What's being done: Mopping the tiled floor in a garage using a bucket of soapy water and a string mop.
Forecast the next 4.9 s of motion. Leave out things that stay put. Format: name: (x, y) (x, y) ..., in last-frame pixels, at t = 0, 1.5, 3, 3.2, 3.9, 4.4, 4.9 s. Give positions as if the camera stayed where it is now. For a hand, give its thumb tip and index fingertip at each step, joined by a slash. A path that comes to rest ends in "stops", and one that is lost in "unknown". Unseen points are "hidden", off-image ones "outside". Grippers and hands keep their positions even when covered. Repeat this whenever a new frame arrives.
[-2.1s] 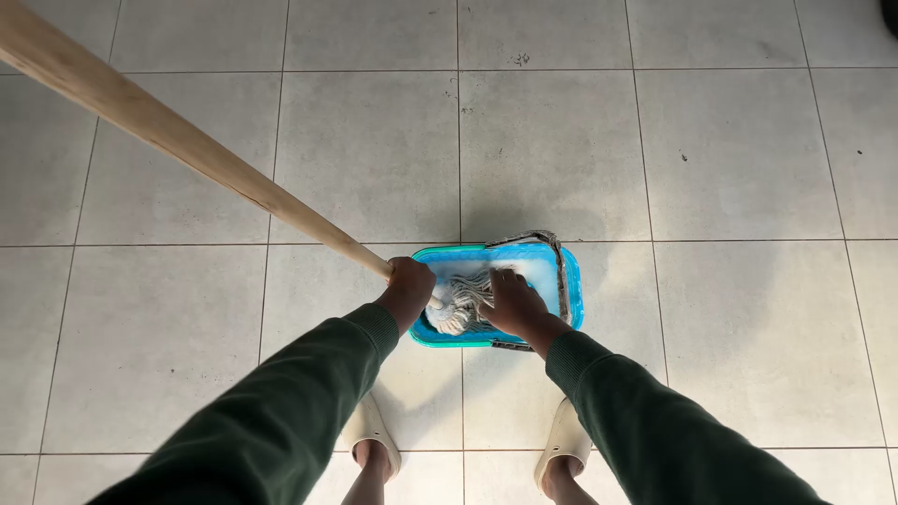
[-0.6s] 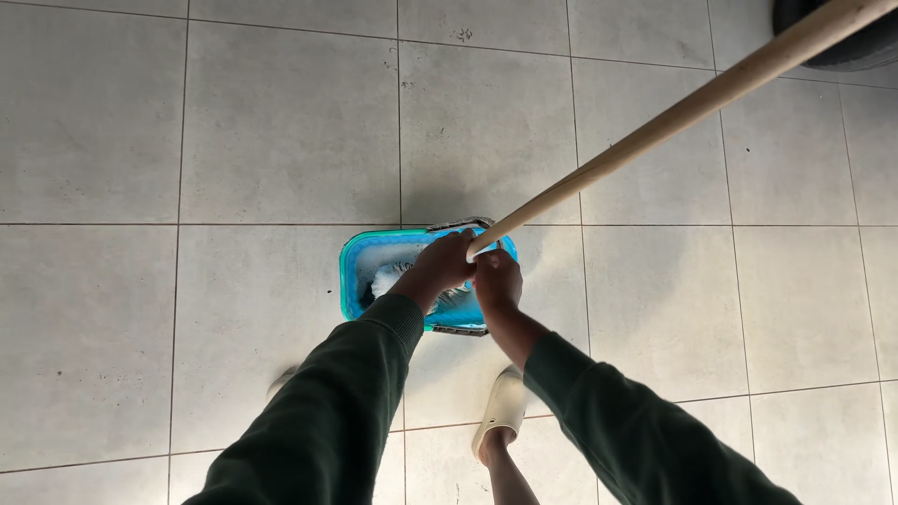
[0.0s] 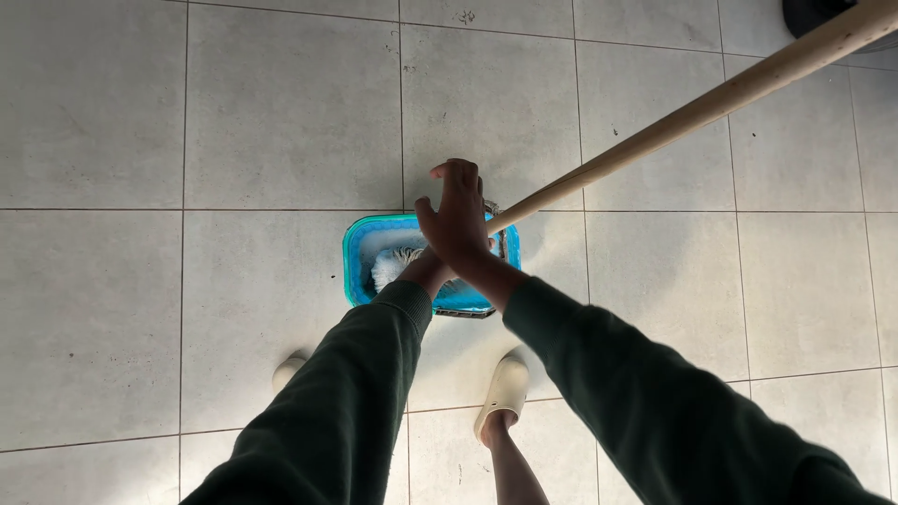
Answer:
string mop with wooden handle: (516, 213) (437, 264) (459, 288) (456, 292) (459, 313) (476, 301) (446, 300)
left hand: (492, 242)/(481, 227) (414, 240)/(392, 236) (413, 236)/(417, 248) (409, 238)/(430, 245) (406, 260)/(442, 259) (447, 256)/(451, 266) (449, 264)/(433, 271)
right hand: (426, 202)/(437, 173) (473, 279)/(474, 285) (491, 261)/(495, 263) (455, 238)/(454, 244) (493, 258)/(449, 285) (470, 229)/(439, 239) (422, 242)/(423, 242)

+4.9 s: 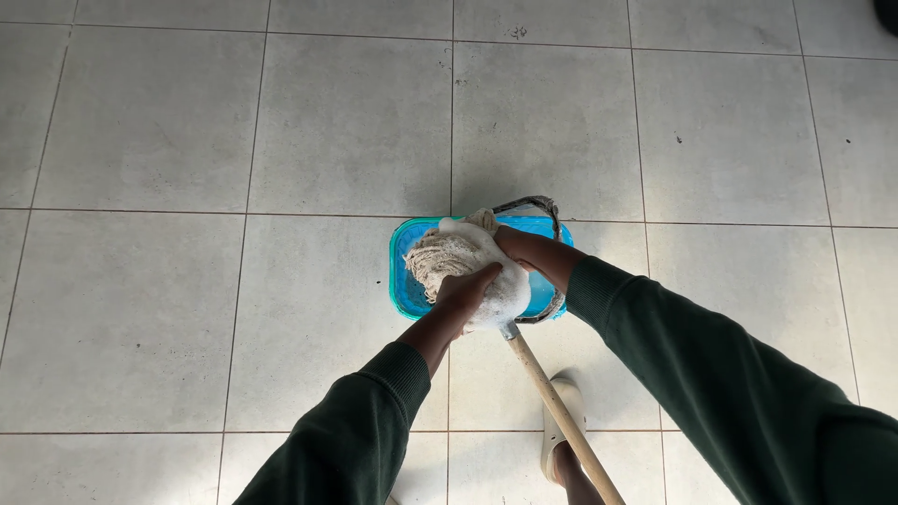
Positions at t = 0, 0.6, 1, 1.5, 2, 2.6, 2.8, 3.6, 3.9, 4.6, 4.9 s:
string mop with wooden handle: (497, 303) (490, 305) (478, 309) (507, 363) (505, 339) (500, 327) (493, 315) (490, 313) (482, 328) (503, 320) (510, 314)
left hand: (502, 269)/(486, 277) (471, 264)/(472, 281) (432, 262)/(460, 264) (451, 337)/(502, 320) (455, 310)/(493, 315) (482, 293)/(484, 285) (475, 282)/(474, 279) (419, 252)/(471, 254) (428, 244)/(466, 234) (460, 235)/(492, 239) (474, 234)/(503, 241)
right hand: (477, 250)/(477, 251) (471, 246)/(484, 231) (520, 250)/(513, 230) (527, 278)/(489, 297) (540, 249)/(492, 263) (494, 259)/(492, 264) (476, 248)/(484, 246) (459, 239)/(483, 240) (436, 258)/(470, 235) (550, 198)/(529, 207) (519, 210)/(505, 203)

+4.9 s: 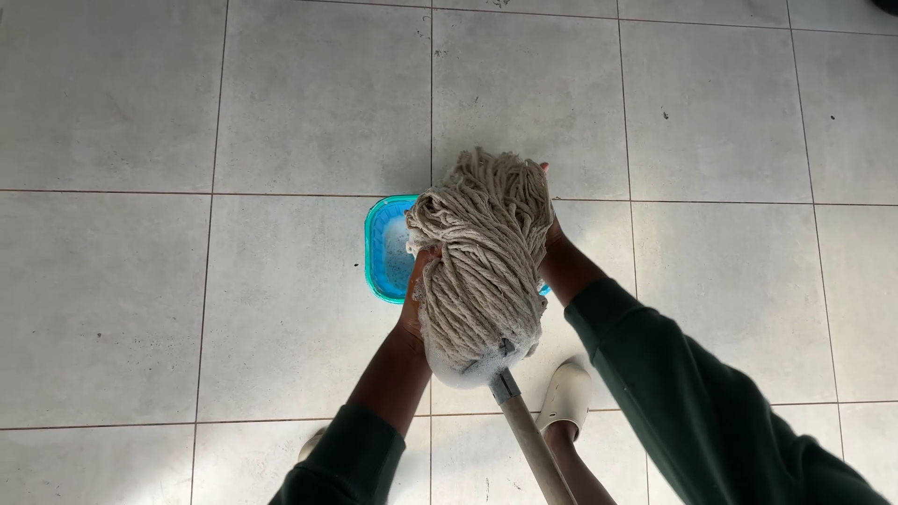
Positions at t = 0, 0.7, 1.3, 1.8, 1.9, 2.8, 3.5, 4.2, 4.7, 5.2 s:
string mop with wooden handle: (484, 316) (468, 310) (462, 312) (459, 335) (457, 337) (495, 405) (464, 389) (450, 388) (458, 377) (464, 362)
left hand: (445, 231)/(477, 238) (448, 241)/(461, 245) (437, 260)/(443, 264) (428, 261)/(436, 271) (404, 270)/(412, 280) (446, 303)/(450, 319) (445, 298)/(446, 322) (437, 302)/(427, 328) (458, 401)/(421, 340) (439, 353)/(448, 328)
right hand: (494, 203)/(478, 193) (462, 216)/(451, 210) (444, 214)/(452, 213) (442, 214)/(440, 204) (485, 197)/(470, 211) (493, 287)/(469, 275) (434, 301)/(449, 272) (435, 279)/(448, 269) (447, 245)/(459, 250) (494, 277)/(493, 263)

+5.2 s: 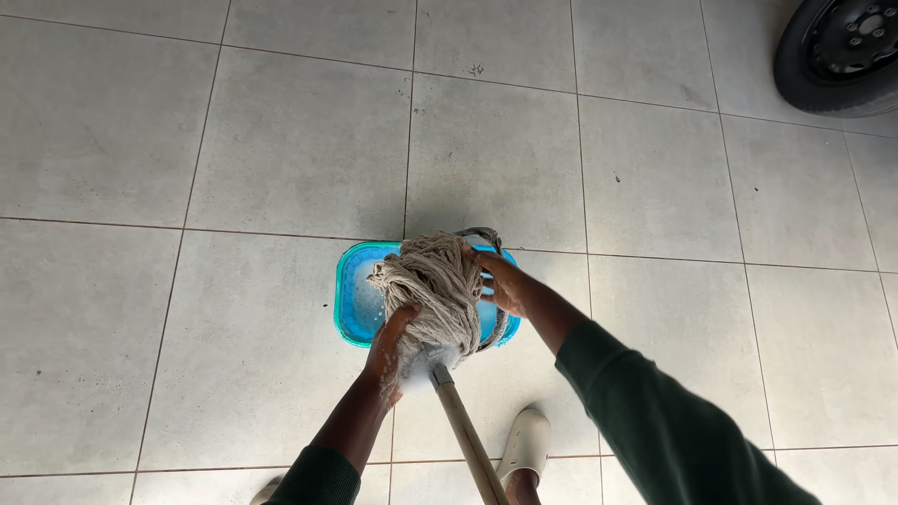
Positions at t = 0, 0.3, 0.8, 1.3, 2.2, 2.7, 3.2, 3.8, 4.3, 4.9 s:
string mop with wooden handle: (438, 328) (457, 314) (450, 310) (475, 287) (454, 309) (440, 304) (438, 285) (462, 290) (467, 284) (480, 296)
left hand: (417, 307)/(425, 298) (438, 289)/(452, 289) (461, 276)/(479, 284) (463, 274)/(489, 278) (422, 299)/(446, 298) (412, 290)/(414, 288) (403, 251)/(424, 253) (408, 233)/(442, 230) (404, 265)/(419, 260) (451, 272)/(455, 267)
right hand: (465, 252)/(465, 253) (499, 261)/(457, 271) (436, 246)/(488, 212) (520, 215)/(468, 217) (418, 281)/(416, 236) (413, 272)/(421, 257) (419, 232)/(434, 238) (423, 189)/(454, 116) (532, 195)/(513, 210) (471, 215)/(459, 191)

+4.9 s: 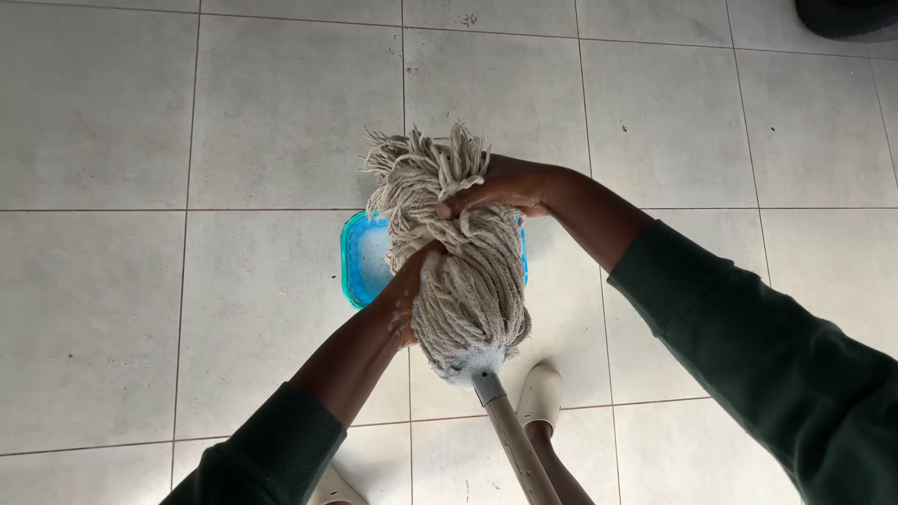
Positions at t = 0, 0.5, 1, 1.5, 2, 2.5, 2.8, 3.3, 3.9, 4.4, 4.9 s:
string mop with wooden handle: (467, 295) (462, 319) (453, 348) (444, 352) (433, 352) (488, 346) (494, 350) (484, 365) (471, 388) (468, 370) (461, 360)
left hand: (437, 267)/(443, 260) (429, 288)/(429, 288) (421, 301)/(420, 305) (391, 267)/(416, 265) (383, 248)/(404, 260) (355, 272)/(373, 280) (343, 294)/(360, 303) (409, 282)/(421, 295) (427, 304)/(428, 304) (414, 287)/(428, 284) (419, 295)/(444, 292)
right hand: (446, 214)/(437, 183) (416, 260)/(425, 233) (410, 278)/(435, 252) (400, 260)/(436, 252) (437, 242)/(436, 205) (469, 244)/(456, 231) (471, 242)/(456, 229) (586, 289)/(550, 268) (638, 289)/(583, 265) (470, 228)/(441, 219) (560, 255)/(498, 241)

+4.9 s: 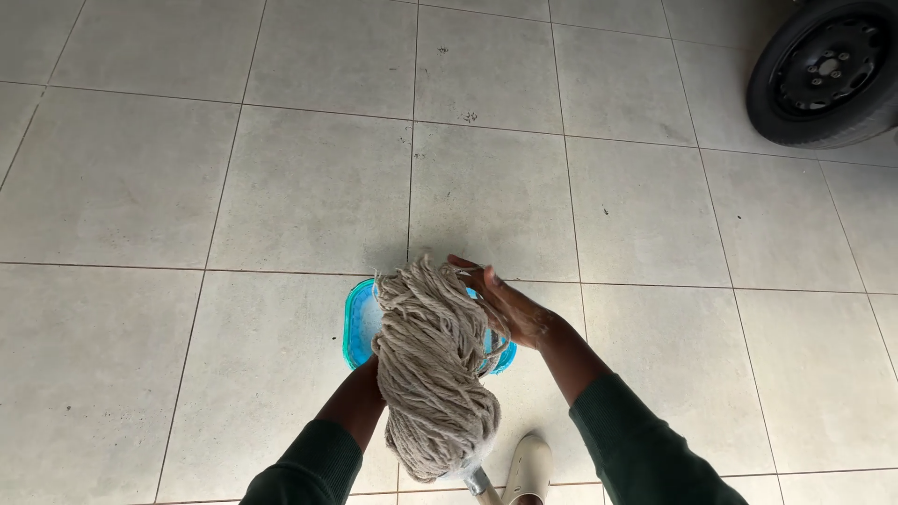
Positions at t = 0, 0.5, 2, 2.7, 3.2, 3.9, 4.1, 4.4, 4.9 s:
string mop with wooden handle: (435, 386) (462, 368) (413, 273) (401, 289) (350, 259) (247, 207) (213, 201) (176, 200) (157, 131)
left hand: (400, 323)/(424, 323) (392, 301)/(441, 308) (373, 243)/(382, 264) (344, 265)/(337, 285) (330, 255)/(330, 266) (314, 204)/(310, 211) (287, 197)/(290, 207) (259, 202)/(262, 209) (213, 146)/(223, 158)
right hand: (494, 270)/(459, 268) (483, 283)/(478, 268) (439, 270)/(443, 312) (423, 331)/(455, 341) (389, 306)/(435, 314) (306, 263)/(336, 245) (274, 260)/(302, 240) (232, 287)/(250, 238) (219, 224)/(245, 225)

